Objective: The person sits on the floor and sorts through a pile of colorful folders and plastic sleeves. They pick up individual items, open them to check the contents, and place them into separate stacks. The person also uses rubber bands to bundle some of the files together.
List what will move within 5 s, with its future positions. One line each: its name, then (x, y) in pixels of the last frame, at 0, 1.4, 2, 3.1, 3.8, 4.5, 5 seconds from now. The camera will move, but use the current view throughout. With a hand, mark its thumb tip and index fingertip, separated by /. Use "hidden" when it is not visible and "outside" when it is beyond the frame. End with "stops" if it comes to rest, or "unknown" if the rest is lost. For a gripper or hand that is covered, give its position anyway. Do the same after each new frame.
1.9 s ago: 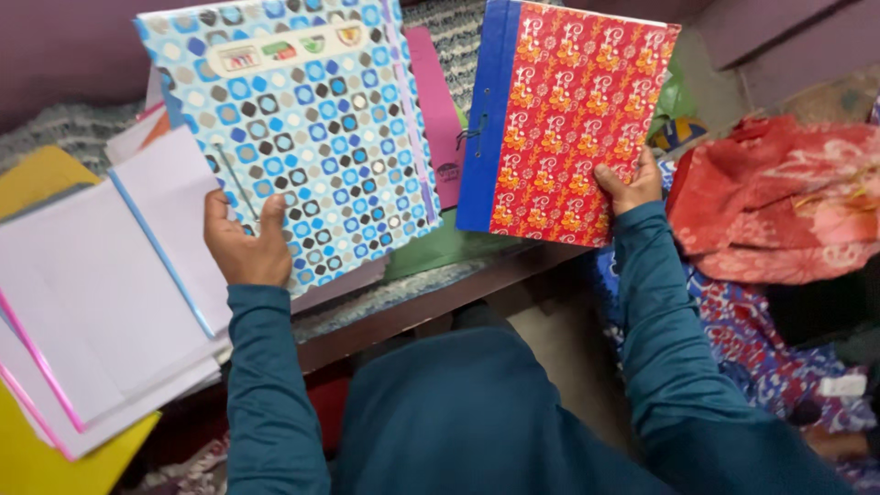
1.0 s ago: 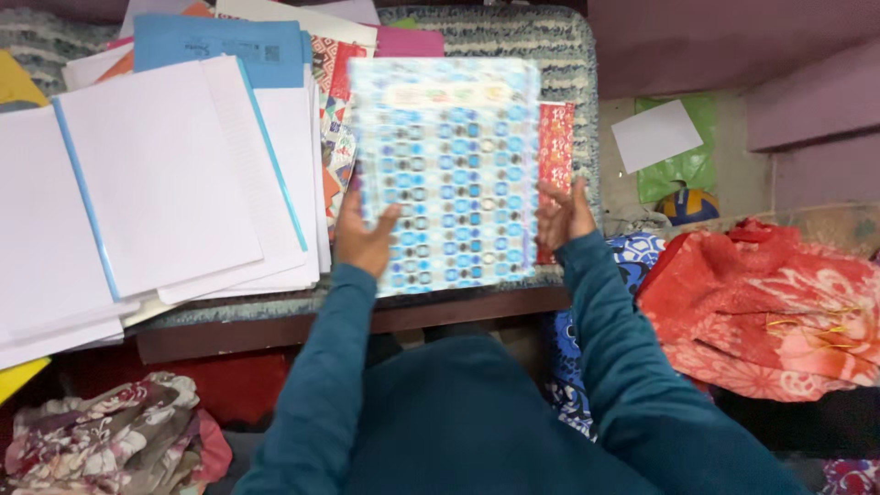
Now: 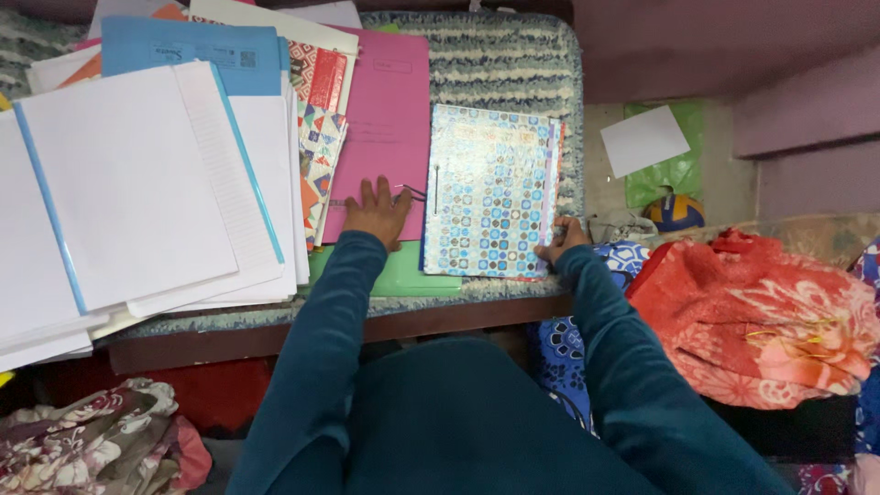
pink office file: (382, 135) (463, 176) (478, 195) stops
clear sleeve with white sheets: (334, 15) (334, 15) (334, 15) (355, 86) (421, 160) (409, 221) (523, 196)
left hand: (396, 238)/(407, 189) (444, 281)/(448, 260) (329, 249)/(328, 237) (197, 231)/(197, 214) (311, 224)/(320, 200) (349, 252)/(374, 230) (454, 176)/(465, 137)
right hand: (530, 248)/(553, 222) (524, 228)/(534, 201) (518, 212)/(532, 193) (372, 158)/(391, 144) (452, 259)/(472, 243) (477, 274)/(569, 237) (541, 266)/(554, 252)

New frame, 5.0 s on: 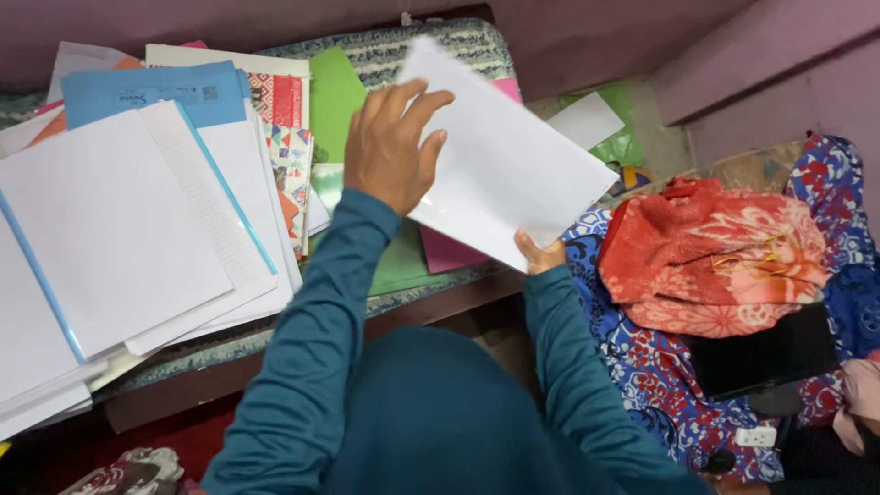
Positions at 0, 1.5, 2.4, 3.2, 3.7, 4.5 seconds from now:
clear sleeve with white sheets: (492, 158) (469, 171) (449, 171) stops
glossy green folder: (396, 258) (396, 258) (364, 229) (377, 267) (364, 292) (358, 223)
left hand: (437, 139)/(441, 103) (448, 255)/(423, 221) (359, 300)/(371, 271) (380, 319)/(383, 313) (363, 338)/(384, 314) (337, 276)/(353, 231)
right hand: (518, 233)/(526, 220) (508, 221)/(528, 207) (428, 266)/(434, 230) (444, 265)/(448, 245) (466, 243)/(464, 233) (452, 221)/(469, 214)

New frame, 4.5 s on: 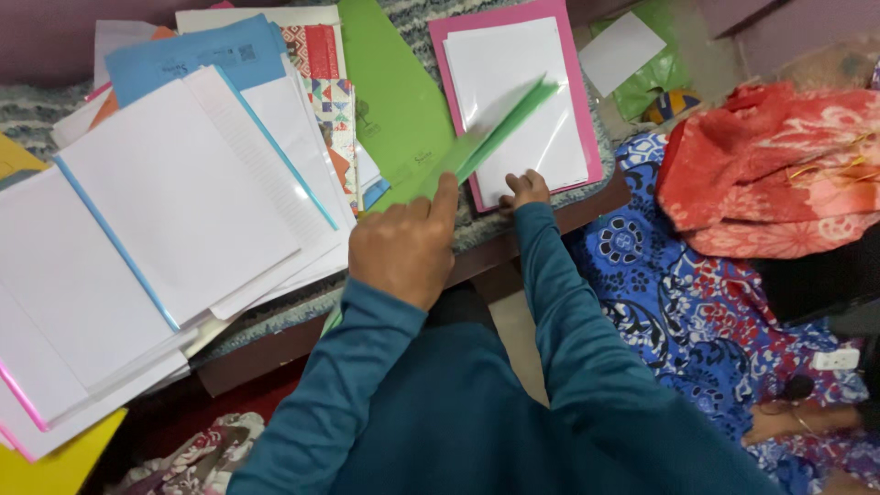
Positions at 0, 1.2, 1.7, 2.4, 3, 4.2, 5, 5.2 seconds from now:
clear sleeve with white sheets: (514, 103) (514, 103) (569, 81) outside (625, 32) (382, 132) (136, 207) (129, 221)
glossy green folder: (447, 172) (505, 135) (467, 148) (498, 121) (493, 124) (567, 81) stops
left hand: (434, 227)/(447, 179) (485, 174)/(434, 155) (454, 194)/(428, 184) (485, 181)/(450, 166) (490, 179)/(453, 143) (385, 202)/(375, 191) (159, 267)/(147, 262) (153, 266)/(134, 262)
right hand: (508, 172)/(523, 165) (562, 137)/(568, 118) (552, 125)/(579, 111) (711, 43)/(720, 28) (653, 74)/(657, 55) (449, 136)/(440, 113) (272, 185)/(273, 150) (269, 186)/(261, 147)

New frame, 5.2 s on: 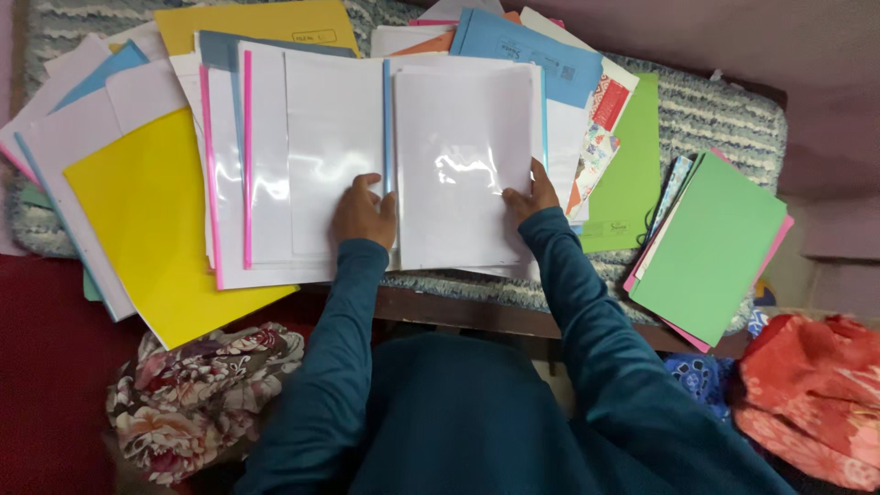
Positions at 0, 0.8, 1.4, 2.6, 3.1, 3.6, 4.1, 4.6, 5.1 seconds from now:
clear sleeve with white sheets: (463, 168) (453, 154) (507, 151) (711, 267) (720, 263) (688, 258) stops
clear blue-spined file with blank paper: (389, 144) (443, 153) (503, 164) (714, 268) (716, 263) (681, 254) stops
clear blue-spined file with lined paper: (539, 131) (539, 131) (539, 131) (539, 131) (539, 131) (539, 131) (486, 171) (486, 164) (504, 282)
left hand: (393, 195)/(375, 180) (419, 186)/(379, 163) (485, 201)/(473, 155) (667, 287)/(637, 250) (610, 273)/(602, 258) (486, 238)/(477, 220) (464, 232)/(458, 211) (458, 220)/(445, 193) (472, 220)/(466, 225)
right hand: (506, 190)/(525, 156) (498, 191)/(527, 155) (521, 180)/(531, 159) (703, 314)/(750, 298) (673, 277)/(700, 254) (553, 235)/(571, 205) (528, 215)/(542, 205) (568, 233)/(578, 210) (581, 241)/(600, 244)

